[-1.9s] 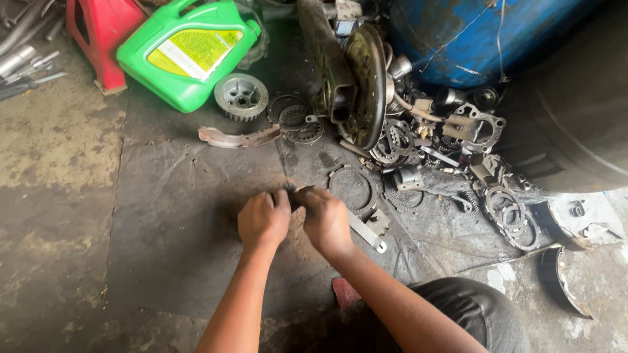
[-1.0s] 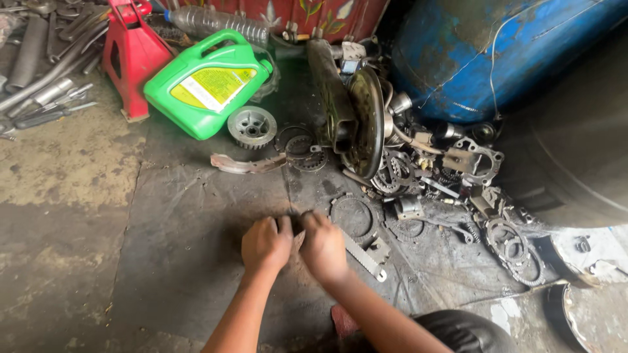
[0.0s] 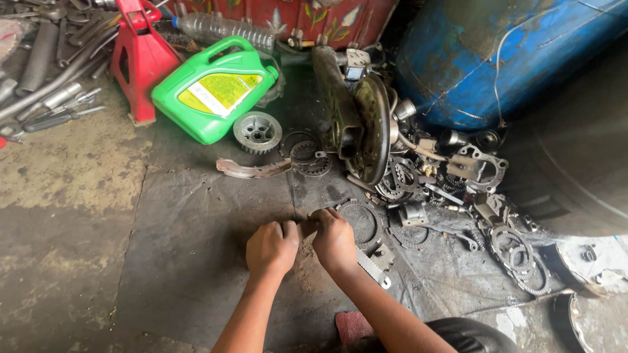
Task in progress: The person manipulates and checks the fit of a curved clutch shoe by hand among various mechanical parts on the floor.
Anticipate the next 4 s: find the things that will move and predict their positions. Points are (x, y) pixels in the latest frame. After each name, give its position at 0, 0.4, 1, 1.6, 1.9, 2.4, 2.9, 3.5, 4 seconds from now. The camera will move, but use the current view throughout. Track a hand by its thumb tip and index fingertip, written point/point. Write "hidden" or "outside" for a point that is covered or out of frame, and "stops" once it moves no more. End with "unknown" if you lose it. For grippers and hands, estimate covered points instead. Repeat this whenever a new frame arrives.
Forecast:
right hand: (321, 223)/(312, 216) (321, 224)/(313, 217) (320, 233)/(307, 226) (320, 234)/(307, 227) (319, 233)/(305, 225) (317, 224)/(309, 217) (320, 225)/(309, 220) (322, 222)/(316, 215) (326, 231)/(316, 223)

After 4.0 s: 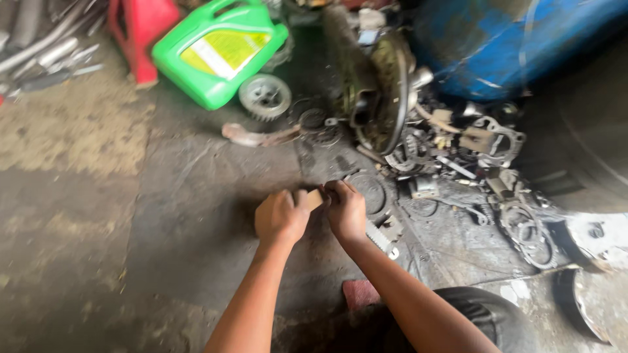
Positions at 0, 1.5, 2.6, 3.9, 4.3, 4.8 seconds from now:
curved shoe with tan friction lining: (312, 201) (306, 194) (300, 178) (303, 194) (312, 198) (309, 196)
small folded reddish-brown sandpaper: (327, 194) (315, 192) (357, 155) (342, 179) (344, 179) (333, 187)
left hand: (300, 188)/(295, 207) (290, 184)/(291, 198) (285, 161)/(287, 189) (289, 172)/(295, 194) (297, 186)/(292, 197) (294, 179)/(293, 191)
right hand: (335, 196)/(324, 188) (328, 194)/(318, 185) (360, 157)/(361, 155) (347, 170)/(344, 167) (355, 168)/(349, 168) (331, 188)/(328, 182)

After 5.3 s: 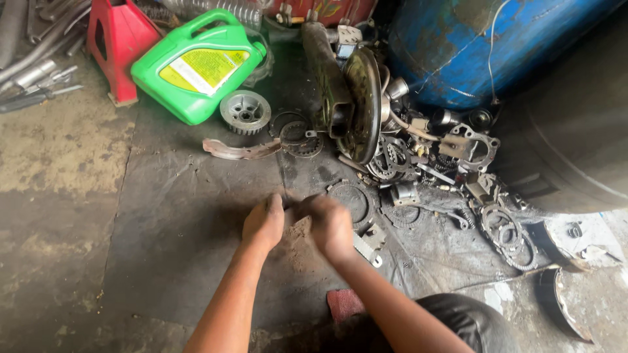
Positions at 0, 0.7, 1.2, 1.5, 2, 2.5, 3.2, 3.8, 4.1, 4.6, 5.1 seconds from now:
curved shoe with tan friction lining: (289, 203) (290, 211) (298, 203) (298, 204) (292, 203) (298, 212) (297, 209) (294, 219) (295, 214) stops
small folded reddish-brown sandpaper: (299, 208) (313, 201) (302, 210) (304, 210) (297, 209) (315, 204) (306, 206) (313, 210) (316, 206) (307, 212) (311, 207)
left hand: (275, 192)/(281, 202) (277, 195)/(278, 208) stops
right hand: (318, 206)/(304, 201) (317, 205)/(306, 198) (313, 219)/(298, 212) (315, 213)/(303, 206) (316, 214)/(306, 205) (321, 206)/(307, 201) (316, 213)/(304, 207) (317, 212)/(308, 203) (321, 210)/(315, 206) (315, 219)/(308, 212) (316, 208)/(308, 201)

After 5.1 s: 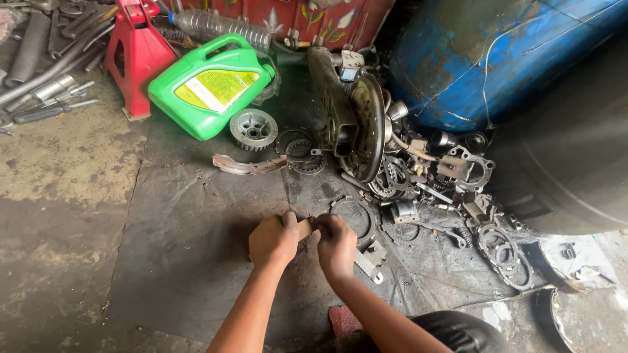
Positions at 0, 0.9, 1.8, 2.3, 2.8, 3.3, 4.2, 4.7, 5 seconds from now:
curved shoe with tan friction lining: (302, 229) (302, 233) (299, 224) (298, 209) (319, 211) (318, 205) (322, 207) (323, 203) (327, 205)
small folded reddish-brown sandpaper: (317, 225) (320, 226) (309, 223) (351, 192) (351, 198) (348, 194) (352, 201) (354, 202) hidden
left hand: (285, 212)/(284, 229) (287, 215)/(283, 235) (284, 212)/(281, 230) (269, 198)/(281, 200) (285, 195)/(299, 197) (277, 195)/(293, 198) (280, 194)/(299, 194) stops
right hand: (322, 225)/(314, 219) (323, 227)/(314, 220) (317, 223)/(309, 219) (358, 192)/(357, 189) (355, 193)/(353, 191) (354, 191)/(351, 189) (353, 194)/(350, 191) stops

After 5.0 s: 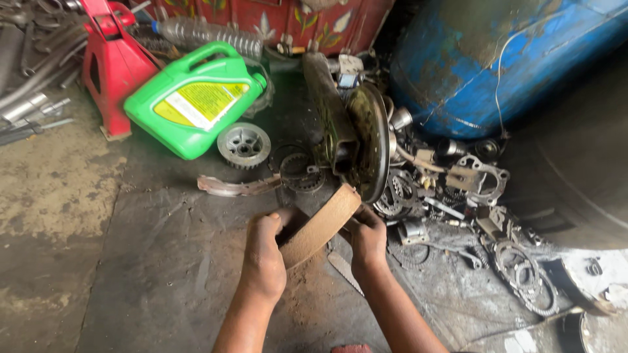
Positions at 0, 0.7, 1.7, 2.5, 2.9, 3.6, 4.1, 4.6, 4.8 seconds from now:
curved shoe with tan friction lining: (321, 227) (316, 230) (246, 225) (232, 225) (212, 210) (236, 219) (263, 239) (284, 257) (285, 251)
small folded reddish-brown sandpaper: hidden hidden (341, 205) (340, 208) (339, 207) (329, 202) (329, 208) (322, 209) (320, 209)
left hand: (269, 219)/(288, 217) (268, 230)/(278, 218) (220, 215)/(238, 209) (206, 210)/(216, 205) (193, 216)/(209, 206) (230, 219)/(233, 217) (248, 207)/(269, 220) (279, 216)/(299, 242) (281, 215)/(301, 243)
right hand: (346, 216)/(343, 206) (350, 211)/(347, 206) (346, 204)/(346, 201) (344, 203)/(342, 201) (344, 205)/(343, 203) (332, 203)/(331, 205) stops

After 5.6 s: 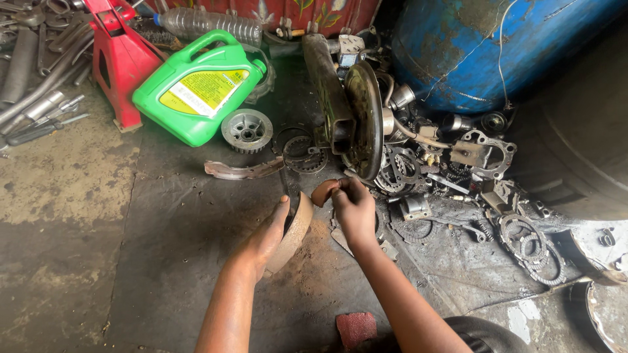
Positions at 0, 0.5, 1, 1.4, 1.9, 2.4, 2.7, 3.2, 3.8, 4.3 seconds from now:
curved shoe with tan friction lining: (292, 235) (293, 227) (279, 178) (293, 186) (293, 184) (286, 174) (286, 173) (263, 189) (268, 185) (273, 171)
small folded reddish-brown sandpaper: (325, 192) (304, 194) (302, 204) (321, 206) (319, 226) (314, 210) (308, 221) (313, 211) (318, 197) (292, 206)
left hand: (284, 199)/(283, 204) (281, 192)/(295, 197) (282, 189)/(289, 177) (296, 200)/(300, 187) (296, 195)/(302, 192) (287, 187)/(295, 179) (285, 184)/(288, 167) (249, 187)/(255, 169) (256, 181)/(273, 173) (272, 187)/(287, 168)
right hand: (337, 190)/(335, 189) (310, 204)/(309, 192) (299, 213)/(296, 203) (315, 211)/(317, 204) (320, 217)/(318, 215) (312, 213)/(314, 213) (305, 220)/(307, 218) (274, 252)/(277, 243) (321, 191)/(320, 191) (295, 217)/(292, 202)

